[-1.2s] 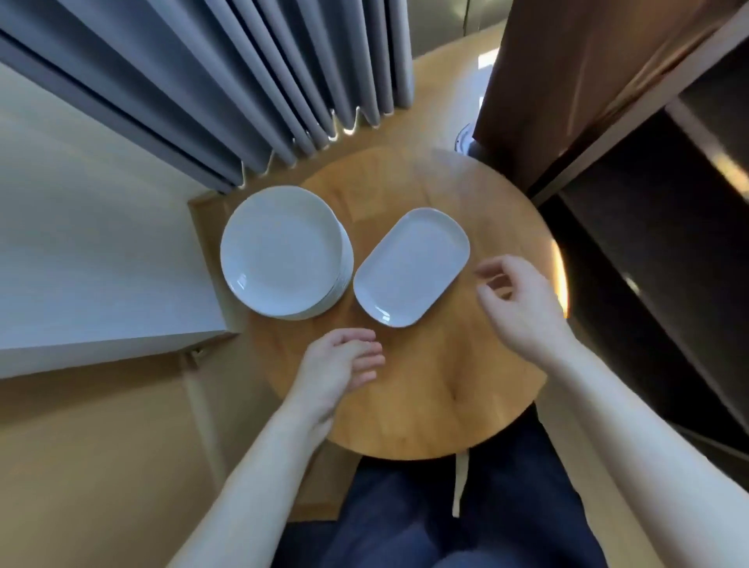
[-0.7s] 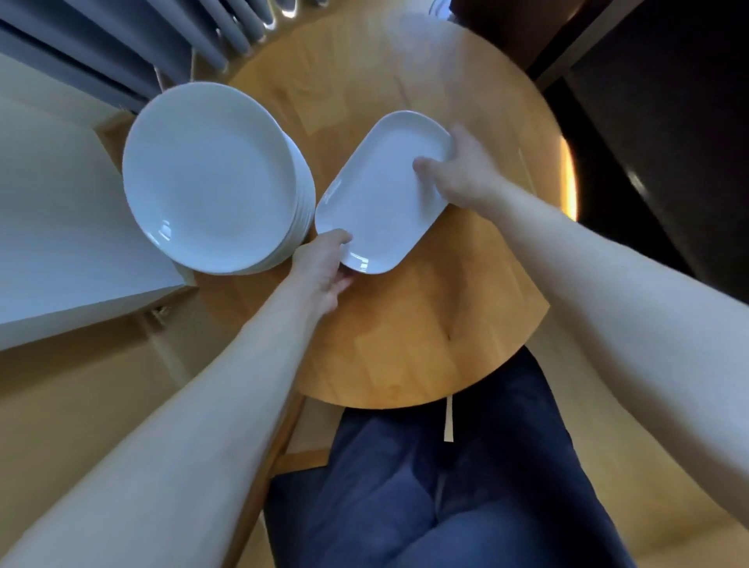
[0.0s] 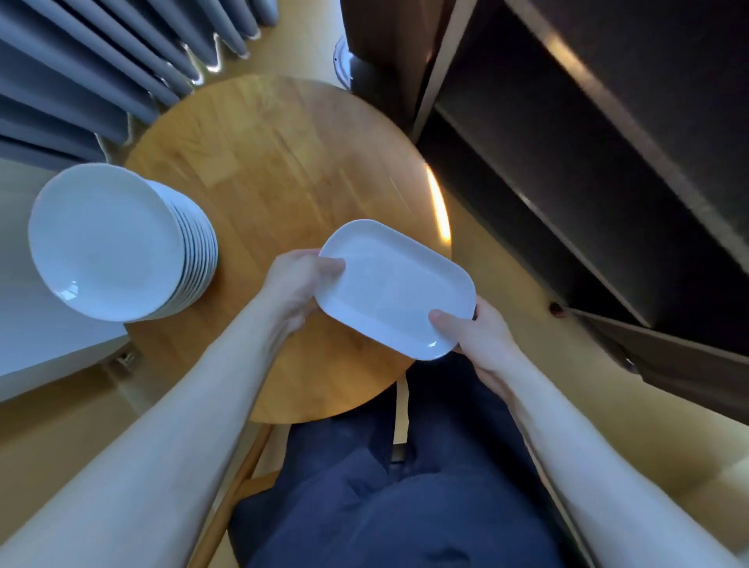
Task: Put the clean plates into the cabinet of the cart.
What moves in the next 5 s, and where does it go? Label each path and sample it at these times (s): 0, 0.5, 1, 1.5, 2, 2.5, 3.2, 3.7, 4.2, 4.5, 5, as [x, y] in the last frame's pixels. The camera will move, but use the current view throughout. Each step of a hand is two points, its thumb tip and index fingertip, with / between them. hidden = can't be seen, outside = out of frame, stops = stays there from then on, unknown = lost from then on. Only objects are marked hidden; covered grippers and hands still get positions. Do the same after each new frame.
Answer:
stack of white oval plates: [396, 289] [685, 199] outside outside stops
stack of white round plates: [112, 242] [112, 242] [112, 242] [112, 242] [112, 242] [112, 242] [135, 237] [246, 315] [319, 323] [401, 328] outside
left hand: [342, 267]/[337, 257] [725, 74]/[649, 27] outside outside [367, 245]/[384, 228] [56, 313]/outside [105, 279]/[121, 271] [239, 363]/[237, 333] [293, 365]/[291, 332] [362, 360]/[360, 318] [640, 65]/[628, 38]
right hand: [430, 315]/[439, 294] [732, 287]/[720, 247] outside/[732, 288] outside [500, 188]/[489, 179] [114, 230]/[151, 172] [183, 221]/[187, 217] [276, 292]/[277, 269] [363, 317]/[362, 282] [456, 341]/[450, 294] outside

